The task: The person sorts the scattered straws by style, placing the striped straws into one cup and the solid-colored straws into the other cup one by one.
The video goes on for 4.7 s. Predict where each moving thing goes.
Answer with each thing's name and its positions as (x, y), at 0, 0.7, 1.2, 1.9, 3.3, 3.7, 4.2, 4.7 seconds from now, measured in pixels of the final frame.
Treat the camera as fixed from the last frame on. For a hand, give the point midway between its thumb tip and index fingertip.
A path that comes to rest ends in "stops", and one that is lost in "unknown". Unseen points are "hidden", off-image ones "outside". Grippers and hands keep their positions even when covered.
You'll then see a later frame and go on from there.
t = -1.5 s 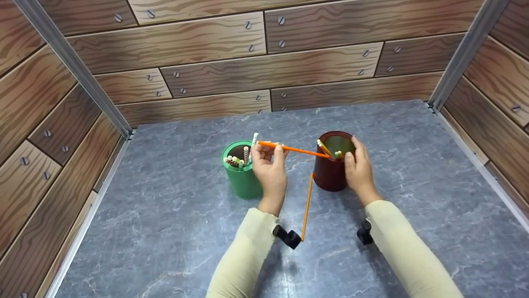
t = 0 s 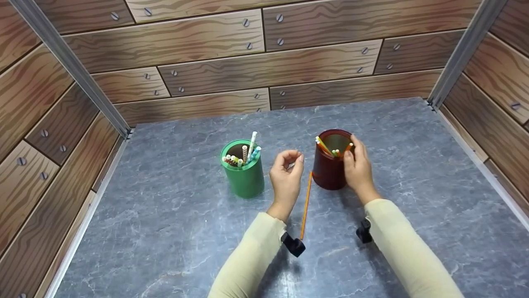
orange straw: (307, 205) (307, 205) (307, 205) (307, 205) (301, 207) (302, 203) (300, 187) (297, 172)
left hand: (307, 159) (307, 180) (310, 193) (310, 199) (308, 198) (306, 194) (301, 181) (299, 171)

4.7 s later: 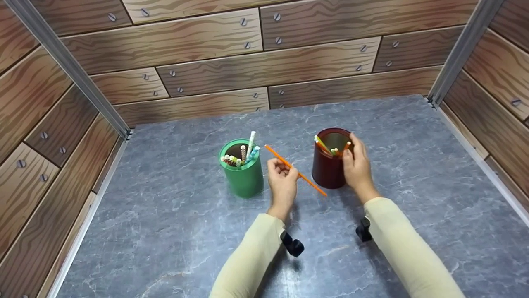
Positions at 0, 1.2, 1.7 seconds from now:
orange straw: (296, 171) (292, 150) hidden
left hand: (298, 170) (294, 152) unknown

